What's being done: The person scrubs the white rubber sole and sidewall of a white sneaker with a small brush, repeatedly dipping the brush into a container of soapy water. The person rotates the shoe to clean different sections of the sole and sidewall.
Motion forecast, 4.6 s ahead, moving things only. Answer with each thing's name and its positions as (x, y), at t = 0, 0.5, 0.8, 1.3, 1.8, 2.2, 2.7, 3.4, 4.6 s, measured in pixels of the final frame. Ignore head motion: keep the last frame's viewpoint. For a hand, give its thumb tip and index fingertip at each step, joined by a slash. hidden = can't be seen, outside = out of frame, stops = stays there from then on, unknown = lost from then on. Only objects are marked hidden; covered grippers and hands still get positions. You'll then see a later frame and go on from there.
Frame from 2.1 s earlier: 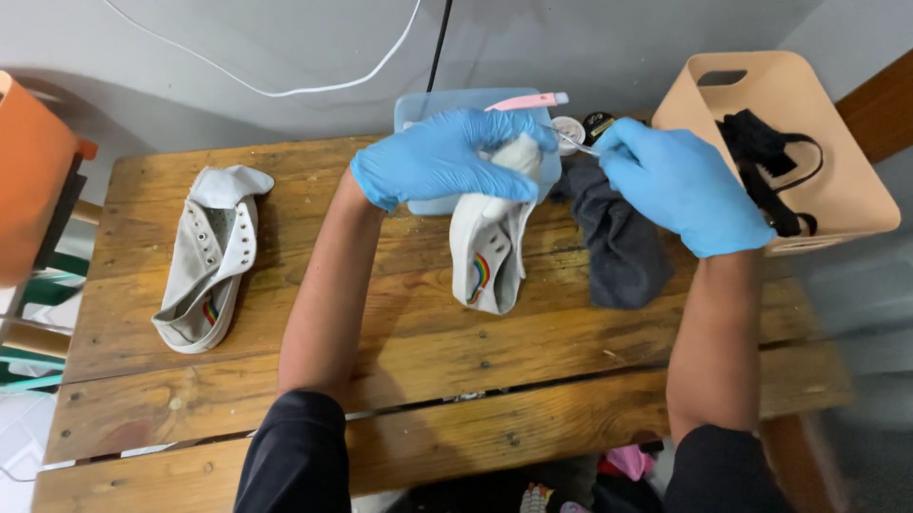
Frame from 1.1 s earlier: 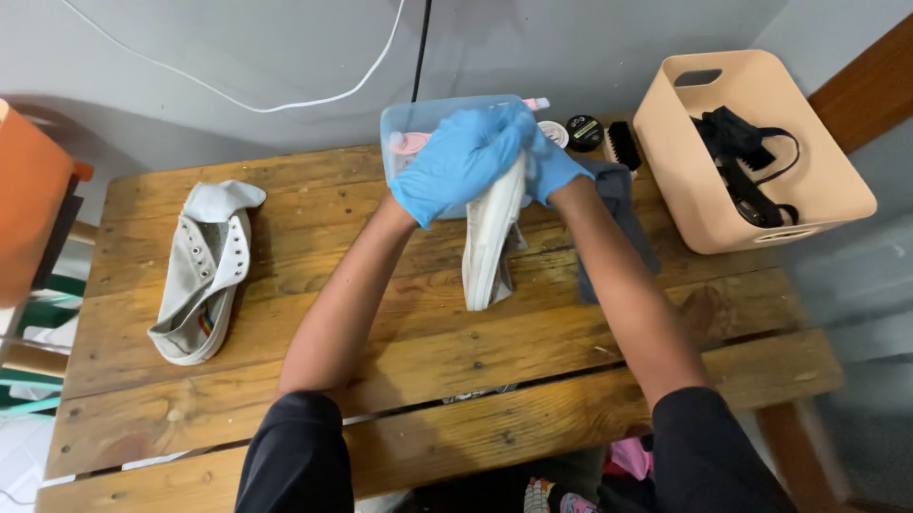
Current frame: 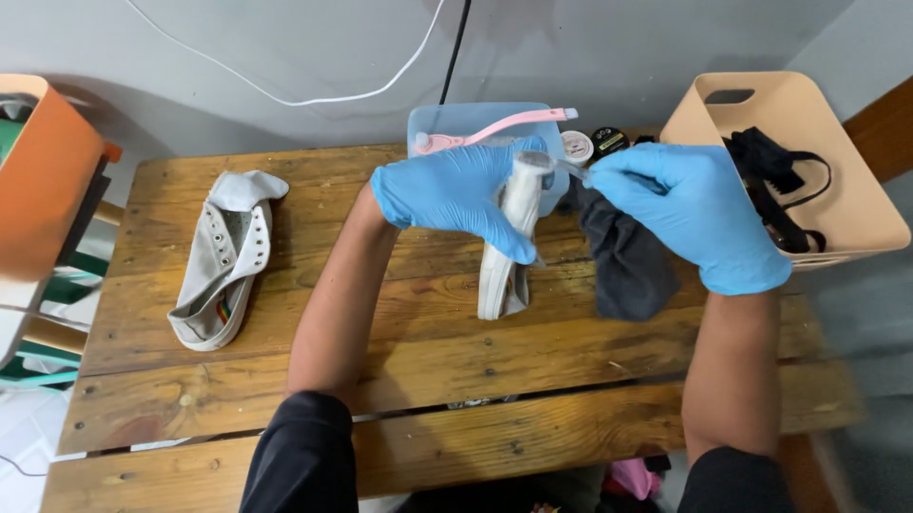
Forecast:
left hand: (540, 260)/(547, 220) (545, 244)/(578, 115) (544, 244)/(580, 115) (549, 250)/(582, 118) (530, 247)/(534, 149) (537, 246)/(564, 113) (541, 254)/(578, 110) (543, 253)/(577, 135) (552, 251)/(579, 153)
right hand: (602, 176)/(597, 168) (598, 173)/(624, 202) (591, 189)/(587, 208) (601, 167)/(592, 177) (590, 181)/(604, 203) (587, 165)/(599, 191) (596, 182)/(601, 207) (587, 177)/(606, 201) (591, 175)/(590, 206)

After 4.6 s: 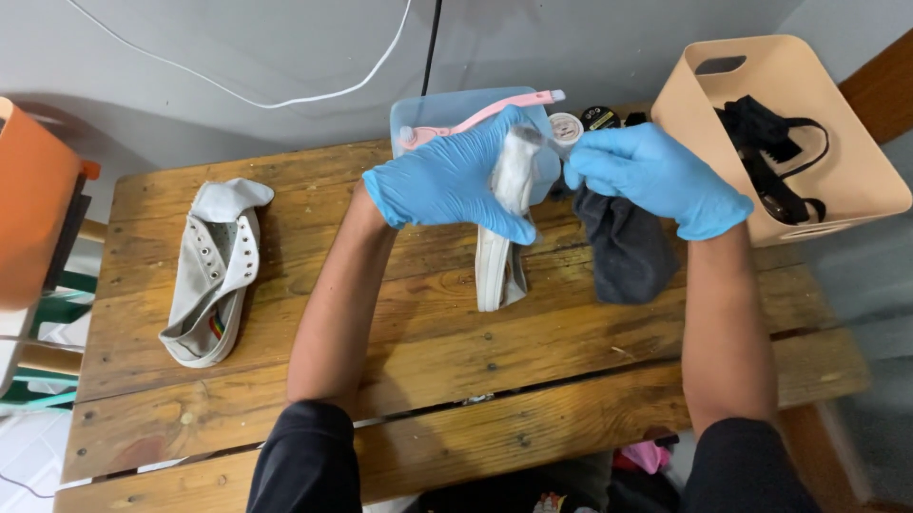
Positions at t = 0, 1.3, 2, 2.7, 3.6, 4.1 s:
small gray toothbrush: (559, 148) (548, 199) (553, 189) (533, 192) (546, 138) (545, 159)
left hand: (537, 241)/(559, 136) (533, 226)/(521, 127) (522, 250)/(542, 96) (523, 250)/(563, 89) (498, 253)/(538, 98) (526, 237)/(546, 131)
right hand: (575, 157)/(576, 190) (565, 197)/(573, 219) (574, 189)/(579, 213) (565, 182)/(586, 205) (573, 142)/(611, 168) (572, 163)/(571, 193)

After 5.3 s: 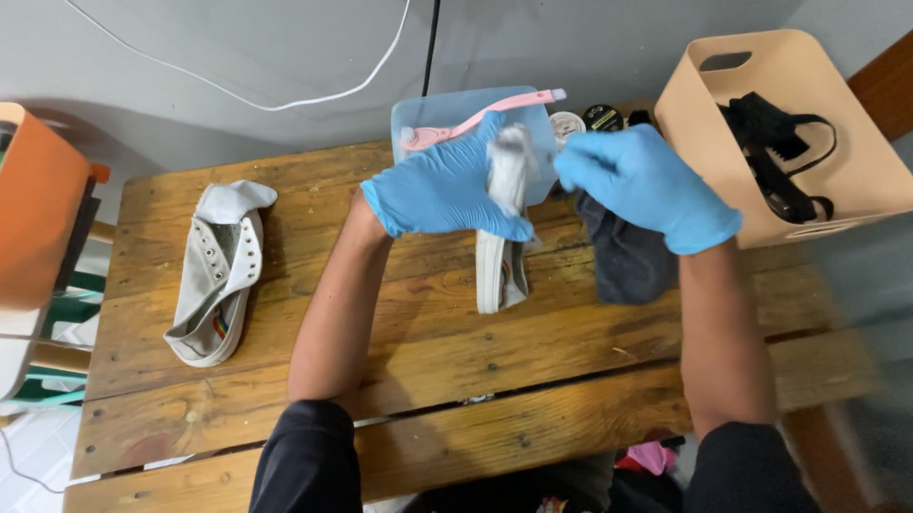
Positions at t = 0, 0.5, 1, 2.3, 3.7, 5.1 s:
white sneaker with rainbow: (504, 219) (505, 220) (502, 214) (498, 212) (491, 243) (467, 234)
small gray toothbrush: (546, 151) (557, 151) (549, 146) (547, 137) (556, 174) (526, 219)
left hand: (539, 239)/(556, 98) (523, 255)/(548, 93) (520, 254)/(549, 100) (537, 226)/(551, 95) (526, 209)/(554, 161) (526, 101)/(556, 99)
right hand: (568, 157)/(581, 196) (581, 155)/(629, 182) (578, 150)/(624, 171) (566, 143)/(584, 177) (576, 172)/(578, 187) (541, 213)/(591, 224)

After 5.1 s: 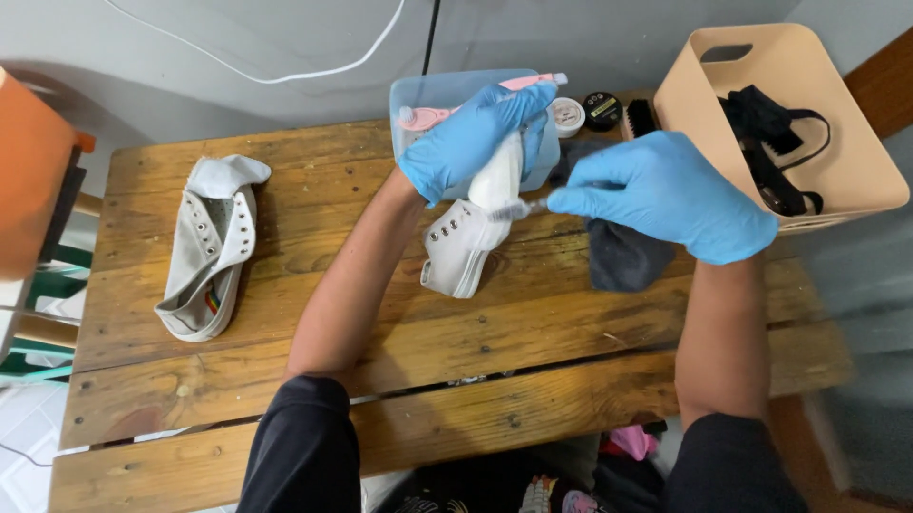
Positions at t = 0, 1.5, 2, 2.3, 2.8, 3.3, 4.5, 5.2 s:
white sneaker with rainbow: (476, 219) (474, 209) (473, 208) (467, 205) (467, 207) (469, 208) (464, 206) (468, 212)
small gray toothbrush: (539, 207) (547, 171) (528, 170) (515, 184) (523, 204) (529, 179) (525, 190) (545, 162)
left hand: (546, 83)/(575, 83) (558, 61)/(535, 147) (534, 60)/(514, 140) (524, 56)/(508, 128) (533, 60)/(536, 137) (542, 59)/(517, 147) (536, 61)/(510, 137) (545, 82)/(572, 83)
right hand: (556, 201)/(606, 214) (564, 171)/(558, 167) (543, 172)/(559, 179) (528, 185)/(538, 184) (537, 203)/(557, 213) (542, 177)/(563, 185) (538, 188)/(542, 180) (568, 163)/(563, 156)

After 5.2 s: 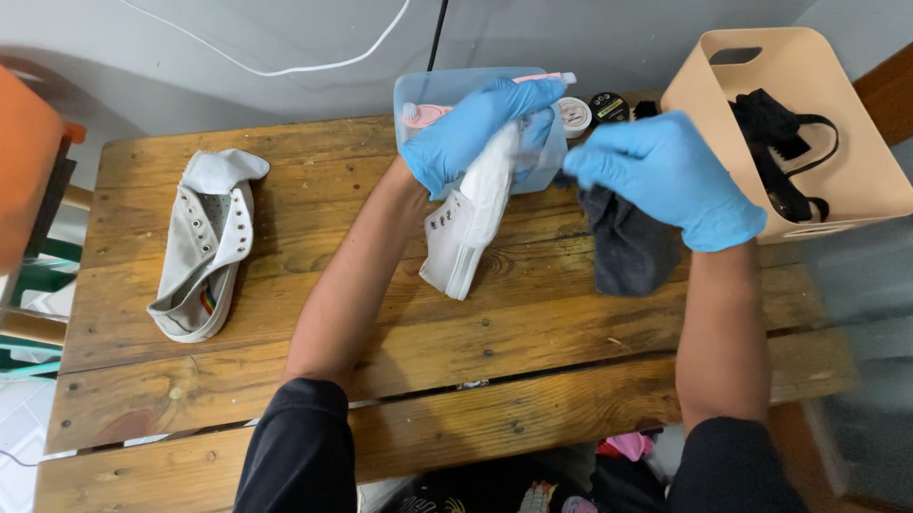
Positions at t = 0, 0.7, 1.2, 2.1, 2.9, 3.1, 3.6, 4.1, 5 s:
small gray toothbrush: (551, 162) (526, 197) (537, 157) (545, 161) (528, 206) (527, 179) (527, 191) (539, 171) (537, 161)
left hand: (554, 82)/(580, 83) (555, 62)/(527, 138) (549, 55)/(582, 118) (537, 58)/(584, 98) (535, 56)/(566, 126) (530, 53)/(555, 128) (521, 48)/(537, 122) (528, 58)/(518, 118) (516, 68)/(520, 133)
right hand: (574, 165)/(569, 157) (541, 197)/(543, 206) (554, 172)/(549, 172) (561, 156)/(567, 170) (539, 200)/(572, 215) (540, 180)/(546, 187) (543, 188)/(555, 199) (555, 172)/(555, 170) (552, 158)/(579, 166)

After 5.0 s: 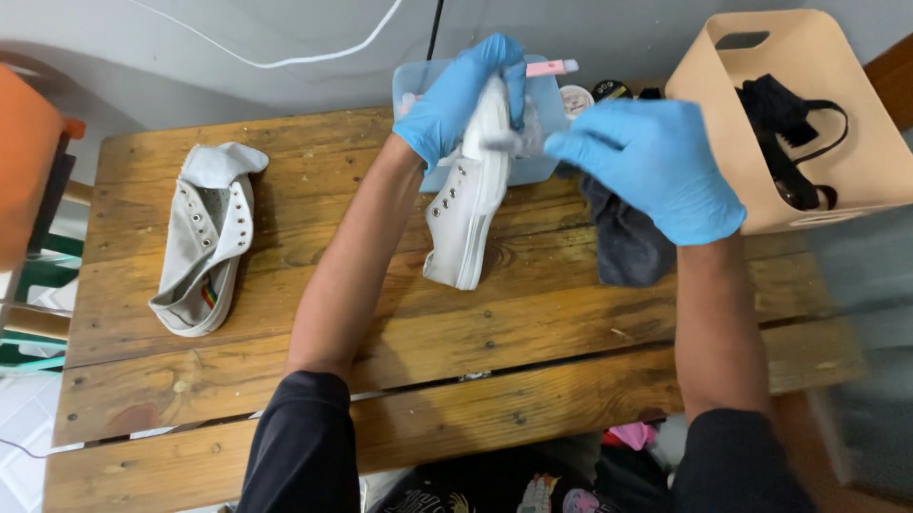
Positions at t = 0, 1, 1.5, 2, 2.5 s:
small gray toothbrush: (534, 145) (536, 146) (517, 183) (526, 194) (587, 157)
left hand: (511, 49)/(516, 116) (537, 61)/(524, 151) (547, 59)/(526, 118) (534, 45)/(512, 133) (518, 78)/(493, 134)
right hand: (549, 142)/(577, 150) (552, 145)/(573, 171) (535, 178)/(547, 184) (539, 190)/(558, 210) (625, 166)/(615, 181)

